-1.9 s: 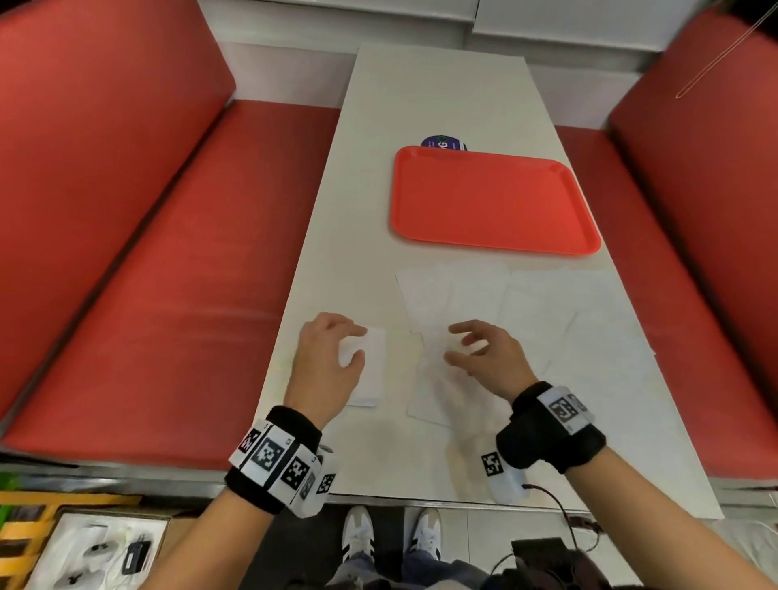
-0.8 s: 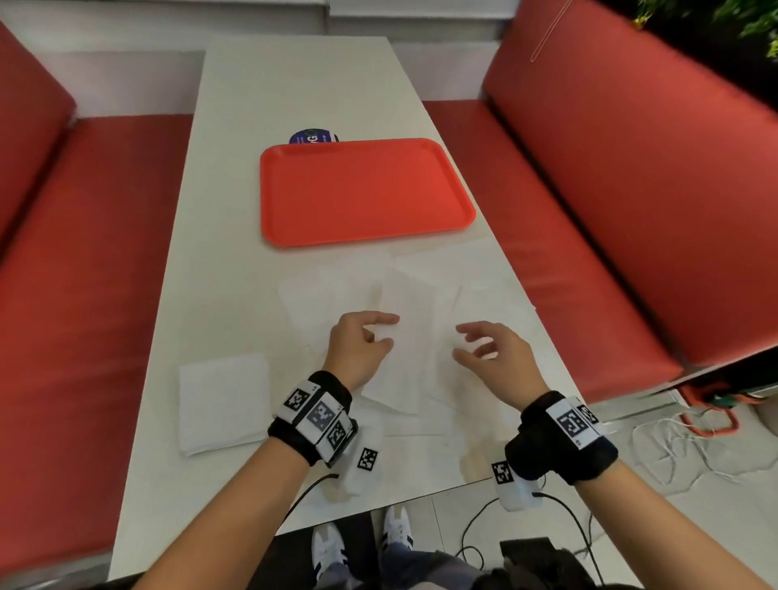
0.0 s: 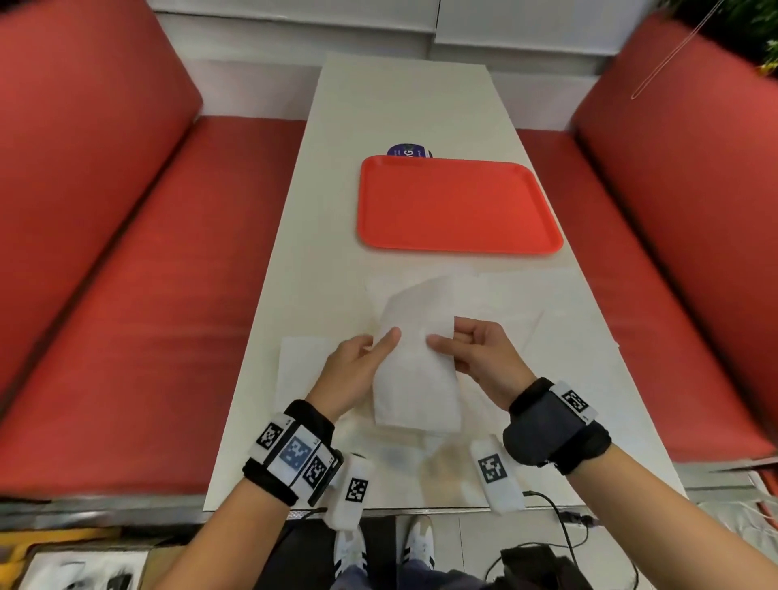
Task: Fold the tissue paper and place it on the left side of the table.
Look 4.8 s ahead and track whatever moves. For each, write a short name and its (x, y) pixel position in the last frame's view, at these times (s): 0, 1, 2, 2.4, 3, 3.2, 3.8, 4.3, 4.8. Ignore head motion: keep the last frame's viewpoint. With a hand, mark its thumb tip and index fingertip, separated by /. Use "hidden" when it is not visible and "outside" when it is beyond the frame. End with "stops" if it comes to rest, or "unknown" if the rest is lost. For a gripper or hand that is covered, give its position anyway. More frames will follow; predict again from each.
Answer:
white tissue sheet: (417, 356) (330, 378) (327, 373) (316, 360) (327, 367) (327, 368) hidden hidden hidden
white tissue sheet: hidden hidden (432, 347) (434, 340) (408, 351) (388, 360) (368, 358) (370, 362) (352, 387)
left hand: (405, 326)/(390, 346) (285, 336)/(306, 348) (315, 398)/(326, 357) (310, 388)/(312, 350) (316, 393)/(316, 345) (316, 385)/(311, 333) (318, 335)/(322, 329) (336, 343)/(342, 336) (294, 356)/(323, 361)
right hand: (431, 339)/(422, 330) (386, 338)/(360, 346) (416, 347)/(428, 325) (424, 361)/(444, 329) (411, 354)/(395, 334) (376, 366)/(367, 348) (382, 339)/(357, 303) (394, 341)/(393, 342) (404, 342)/(381, 354)

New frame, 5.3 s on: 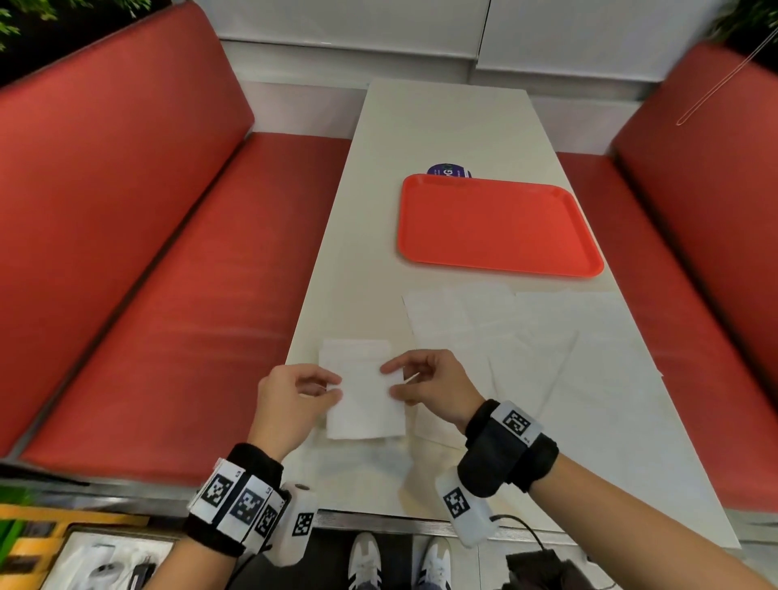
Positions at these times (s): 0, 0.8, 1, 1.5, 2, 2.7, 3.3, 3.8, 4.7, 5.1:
white tissue sheet: (363, 394) (359, 370) (359, 372) (359, 372) (359, 372) (359, 372) (359, 372) (359, 372) hidden hidden
white tissue sheet: hidden hidden (600, 398) (600, 398) (597, 395) (533, 371) (518, 414) (505, 407) (361, 371) (363, 368)
left hand: (340, 393)/(339, 383) (341, 374)/(328, 319) (343, 377)/(329, 324) (421, 385)/(423, 348) (448, 404)/(457, 384) (495, 362)/(498, 355) (497, 393)/(487, 387) (464, 374)/(457, 370) (344, 373)/(343, 333) (367, 391)/(382, 351)
right hand: (391, 392)/(385, 374) (357, 375)/(376, 343) (373, 374)/(409, 336) (586, 395)/(607, 382) (580, 398)/(624, 375) (535, 378)/(539, 324) (542, 398)/(561, 372) (519, 373)/(505, 378) (379, 365)/(378, 340) (425, 366)/(412, 343)

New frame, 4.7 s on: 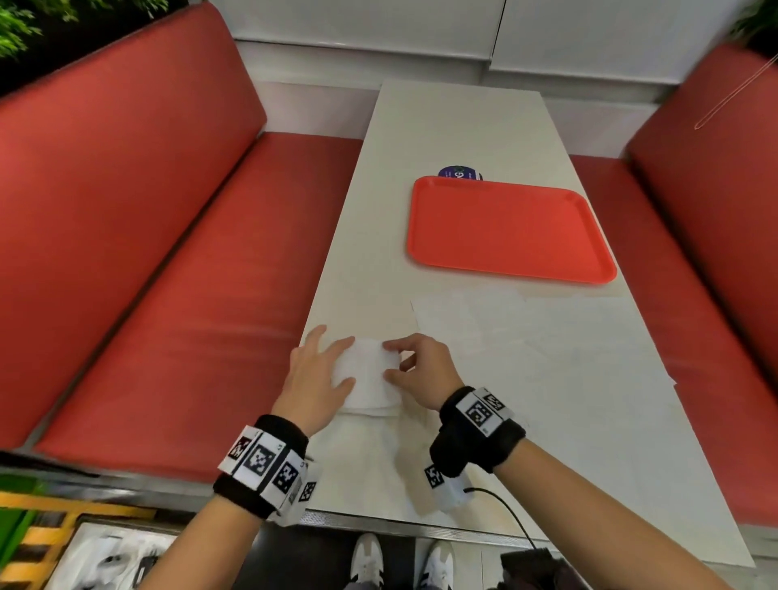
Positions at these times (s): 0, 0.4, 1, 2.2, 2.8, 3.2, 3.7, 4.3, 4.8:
white tissue sheet: (368, 375) (371, 371) (369, 356) (369, 356) (369, 356) hidden hidden hidden hidden
white tissue sheet: hidden hidden (491, 418) (461, 394) (403, 432) (363, 358) (367, 356) (378, 311) (374, 306)
stack of folded white tissues: (368, 380) (368, 380) (368, 380) (368, 380) (368, 380) (368, 380) (367, 356) (380, 312) (376, 309)
left hand: (352, 375)/(352, 335) (374, 393)/(390, 354) (476, 446)/(482, 393) (426, 373)/(428, 387) (369, 406)/(371, 406) (332, 357)/(345, 332) (349, 388)/(381, 362) (353, 341)/(382, 321) (563, 400)/(562, 370)
right hand: (386, 368)/(386, 343) (432, 371)/(420, 347) (498, 448)/(500, 443) (469, 374)/(456, 364) (437, 405)/(427, 403) (392, 352)/(378, 330) (400, 354)/(396, 332) (589, 412)/(587, 393) (594, 438)/(593, 424)

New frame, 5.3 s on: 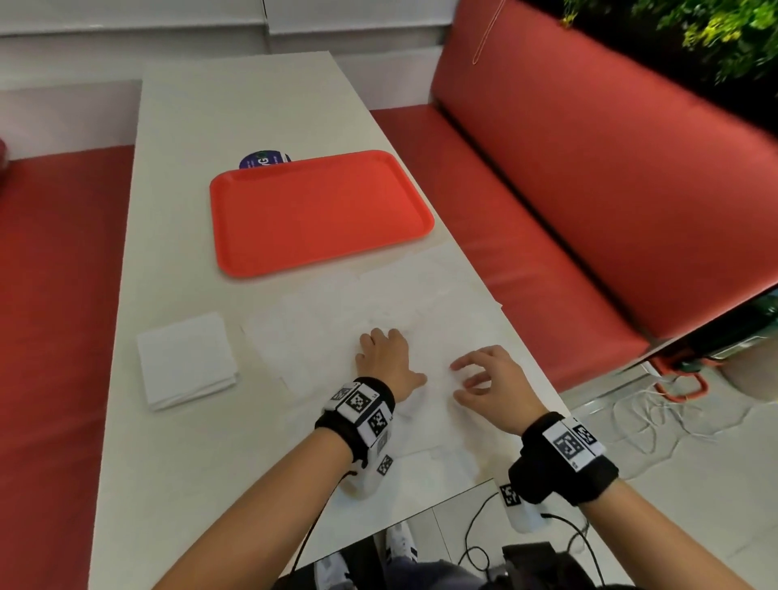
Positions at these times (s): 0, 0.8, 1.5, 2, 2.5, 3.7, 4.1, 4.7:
white tissue sheet: (419, 365) (258, 404) (137, 457) (83, 395) (129, 360) (91, 376) (52, 390) (52, 390)
left hand: (425, 373)/(399, 344) (266, 416)/(255, 365) (139, 449)/(156, 432) (129, 377)/(121, 362) (168, 358)/(135, 325) (208, 364)/(207, 322) (215, 366)/(217, 327) (202, 364)/(198, 325)
right hand: (457, 393)/(453, 371) (306, 370)/(302, 371) (226, 401)/(209, 406) (194, 348)/(179, 334) (210, 333)/(203, 307) (233, 331)/(231, 325) (317, 297)/(291, 283) (296, 285)/(298, 282)

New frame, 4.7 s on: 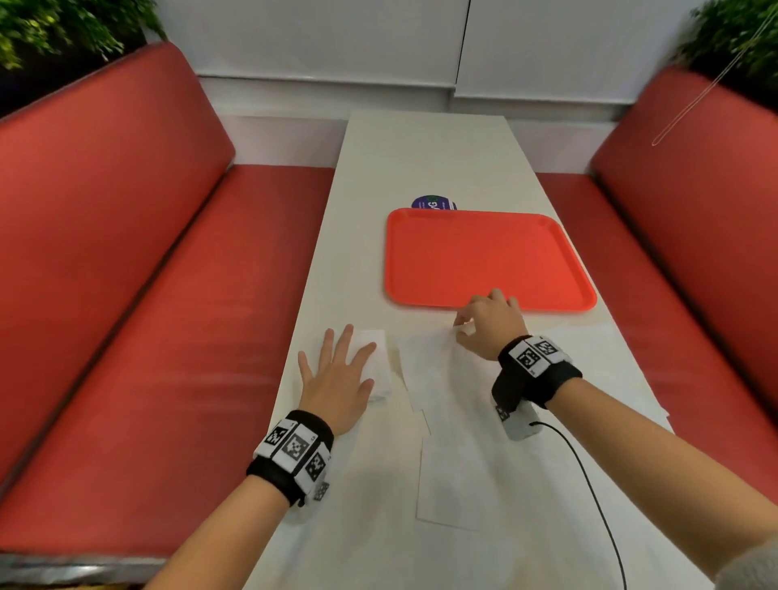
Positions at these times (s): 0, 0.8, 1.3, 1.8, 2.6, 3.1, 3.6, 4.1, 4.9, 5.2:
white tissue sheet: (472, 355) (405, 409) (352, 472) (334, 446) (336, 483) (336, 483) (336, 483) (336, 483) hidden hidden
white tissue sheet: (428, 371) (428, 371) (428, 371) (445, 389) (444, 329) (379, 444) (386, 448) (370, 538) (340, 450) (358, 462)
left hand: (367, 373)/(370, 338) (378, 393)/(389, 379) (332, 447)/(346, 425) (348, 487)/(356, 440) (356, 395)/(388, 423) (363, 410)/(372, 393) (355, 434)/(366, 417) (325, 483)/(348, 499) (314, 460)/(312, 430) (326, 469)/(324, 438)
right hand: (458, 328)/(458, 325) (433, 384)/(420, 373) (376, 428)/(365, 437) (457, 390)/(447, 364) (463, 349)/(461, 356) (446, 411)/(435, 408) (415, 415)/(408, 404) (405, 474)/(398, 479) (381, 435)/(376, 412) (472, 394)/(483, 365)

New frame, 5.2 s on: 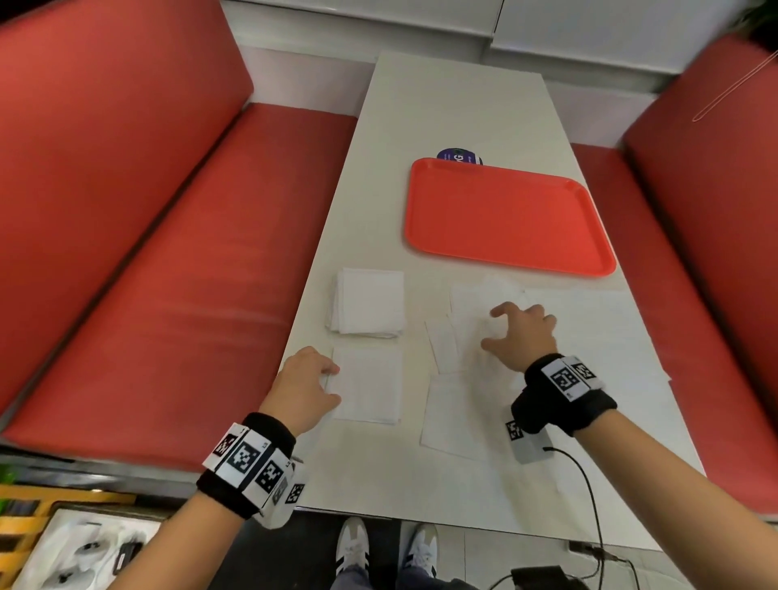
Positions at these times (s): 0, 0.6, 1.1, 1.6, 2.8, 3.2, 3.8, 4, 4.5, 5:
white tissue sheet: (486, 335) (490, 333) (436, 304) (436, 351) (385, 413) (372, 385) (394, 382) (394, 382) (394, 382) hidden
white tissue sheet: (474, 421) (474, 421) (474, 421) (474, 421) (474, 421) (474, 421) (474, 421) (483, 420) (491, 416) (437, 368)
left hand: (338, 393)/(337, 365) (376, 357)/(376, 356) (423, 336)/(429, 312) (394, 329)/(412, 341) (358, 400)/(354, 393) (352, 398)/(347, 367) (377, 395)/(383, 373) (395, 404)/(403, 384) (416, 382)/(404, 372) (414, 366)/(418, 357)
right hand: (483, 340)/(496, 315) (489, 327)/(495, 284) (408, 375)/(441, 267) (447, 338)/(438, 338) (412, 394)/(413, 383) (401, 383)/(397, 364) (507, 412)/(509, 387) (493, 445)/(497, 384) (500, 402)/(516, 402) (466, 364)/(461, 357)

